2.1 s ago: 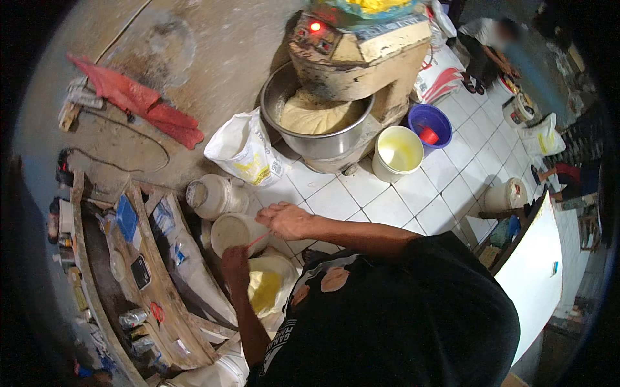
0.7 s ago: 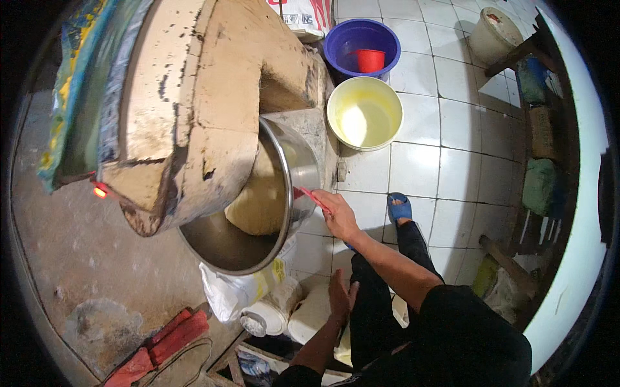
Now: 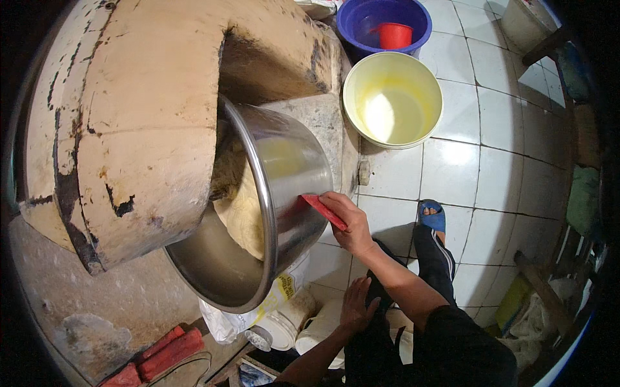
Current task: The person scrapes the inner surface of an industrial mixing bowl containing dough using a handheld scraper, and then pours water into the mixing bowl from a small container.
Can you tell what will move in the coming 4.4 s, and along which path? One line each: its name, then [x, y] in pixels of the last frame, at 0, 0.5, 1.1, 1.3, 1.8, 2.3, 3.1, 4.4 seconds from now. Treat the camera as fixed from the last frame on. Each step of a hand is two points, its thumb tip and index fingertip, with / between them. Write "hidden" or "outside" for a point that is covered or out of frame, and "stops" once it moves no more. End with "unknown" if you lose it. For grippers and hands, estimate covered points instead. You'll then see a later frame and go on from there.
red plastic dough scraper: [325, 212] [324, 212] [327, 208] [330, 204] [333, 206] [332, 202] [331, 193] [334, 184]
left hand: [377, 299]/[368, 279] [382, 298]/[377, 280] [378, 295]/[373, 278] [374, 297]/[369, 280] [373, 295]/[369, 280] [371, 295]/[368, 280] [371, 291]/[367, 277] [374, 287]/[370, 272]
right hand: [331, 218]/[325, 200] [328, 217]/[326, 199] [332, 211]/[329, 196] [336, 208]/[331, 194] [338, 211]/[333, 198] [336, 207]/[332, 193] [335, 195]/[331, 184] [337, 186]/[333, 176]

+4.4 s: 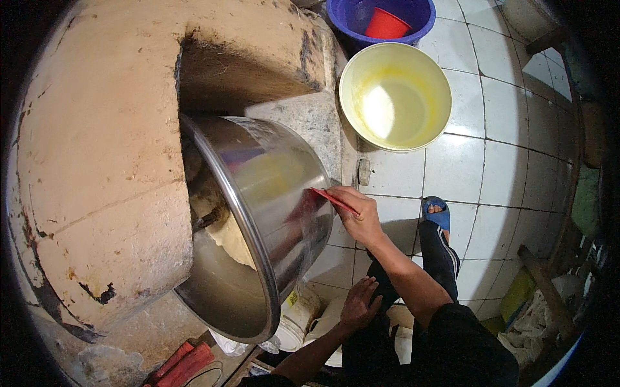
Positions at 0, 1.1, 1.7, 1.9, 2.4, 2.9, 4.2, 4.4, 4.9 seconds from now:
red plastic dough scraper: [335, 201] [336, 187] [332, 183] [335, 183] [334, 183] [333, 181] [318, 221] stops
right hand: [338, 203]/[333, 192] [338, 189]/[333, 181] [338, 187]/[333, 180] [340, 189]/[335, 184] [340, 189]/[335, 185] [340, 189]/[336, 185] [318, 223]/[318, 205] stops

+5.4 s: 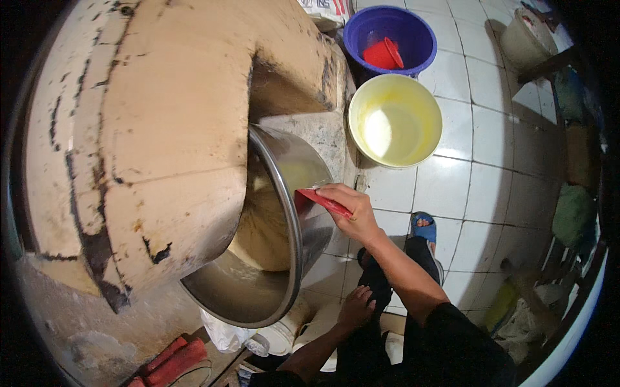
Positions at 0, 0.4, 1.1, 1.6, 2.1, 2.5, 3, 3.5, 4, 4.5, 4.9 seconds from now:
red plastic dough scraper: [324, 202] [323, 196] [309, 165] [327, 222] [279, 136] [324, 209] [278, 135] [308, 162] [301, 147] [300, 146] [297, 142]
left hand: [373, 302]/[370, 291] [382, 312]/[377, 301] [356, 339]/[348, 335] [369, 328]/[362, 322] [370, 334]/[365, 329] [371, 332]/[365, 328] [370, 333]/[365, 328] [381, 334]/[375, 330] [377, 332]/[372, 327] stops
right hand: [331, 208]/[323, 192] [325, 199]/[321, 189] [314, 170]/[309, 161] [341, 227]/[329, 219] [298, 142]/[285, 133] [333, 212]/[321, 199] [291, 143]/[282, 137] [318, 165]/[312, 157] [309, 152]/[302, 146] stops

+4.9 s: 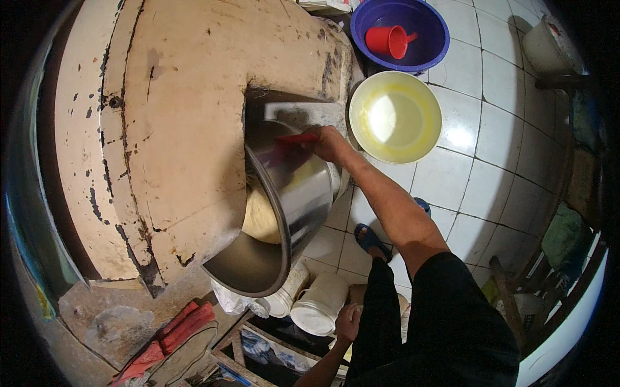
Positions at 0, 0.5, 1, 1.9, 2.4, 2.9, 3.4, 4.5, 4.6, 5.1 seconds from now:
red plastic dough scraper: [297, 138] [294, 132] [284, 132] [284, 128] [357, 208] [238, 302] [298, 250] [331, 214] [329, 211] [315, 214]
left hand: [357, 310]/[355, 305] [358, 310]/[355, 305] [358, 310]/[355, 305] [352, 317]/[350, 312] [347, 321]/[346, 315] [320, 324]/[322, 319] [300, 321]/[304, 318] [296, 316]/[300, 313] [292, 316]/[296, 313] [296, 319]/[300, 316]
right hand: [306, 145]/[303, 138] [301, 140]/[298, 132] [294, 136]/[291, 130] [292, 134]/[286, 127] [356, 214]/[356, 198] [249, 309]/[244, 297] [278, 248]/[284, 235] [319, 214]/[321, 207] [311, 209]/[315, 200] [308, 220]/[309, 203]

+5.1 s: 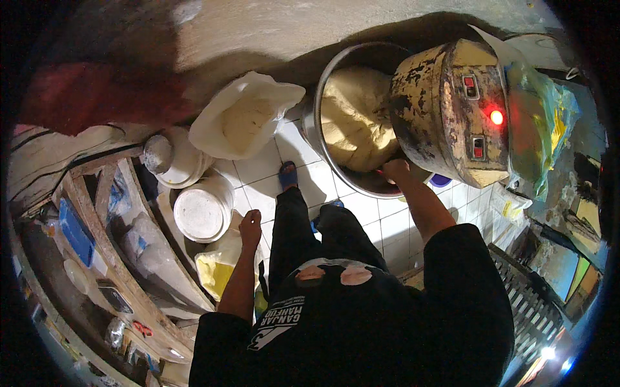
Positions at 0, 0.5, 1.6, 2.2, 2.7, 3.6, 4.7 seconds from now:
red plastic dough scraper: [385, 175] [388, 175] [345, 157] [383, 168] [357, 169] [360, 169] hidden
left hand: [258, 213]/[257, 212] [258, 215]/[257, 213] [273, 238]/[270, 236] [266, 251]/[263, 248] [272, 251]/[269, 248] [274, 256]/[271, 254] [270, 258]/[267, 255]
right hand: [378, 172]/[383, 165] [378, 167]/[382, 156] [346, 150]/[347, 151] [378, 160]/[380, 154] [345, 156]/[345, 155] [343, 155]/[340, 154] [384, 161]/[387, 156]

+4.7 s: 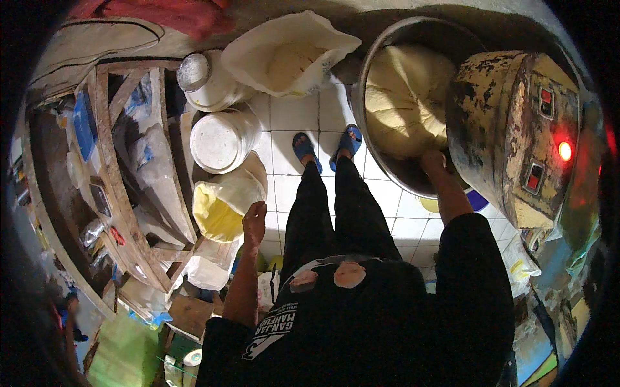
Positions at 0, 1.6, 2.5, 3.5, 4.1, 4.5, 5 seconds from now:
red plastic dough scraper: hidden [419, 140] [393, 121] [409, 124] [387, 150] [351, 167] [336, 185]
left hand: [265, 207]/[263, 203] [268, 189]/[268, 186] [265, 173]/[267, 172] [391, 151]/[401, 129] [360, 146]/[365, 127] [330, 176]/[336, 160] [320, 196]/[321, 172]
right hand: [423, 157]/[428, 154] [422, 147]/[425, 144] [397, 123]/[402, 129] [394, 144]/[411, 132] [372, 189]/[396, 172] [403, 228]/[411, 216] [419, 184]/[427, 172]

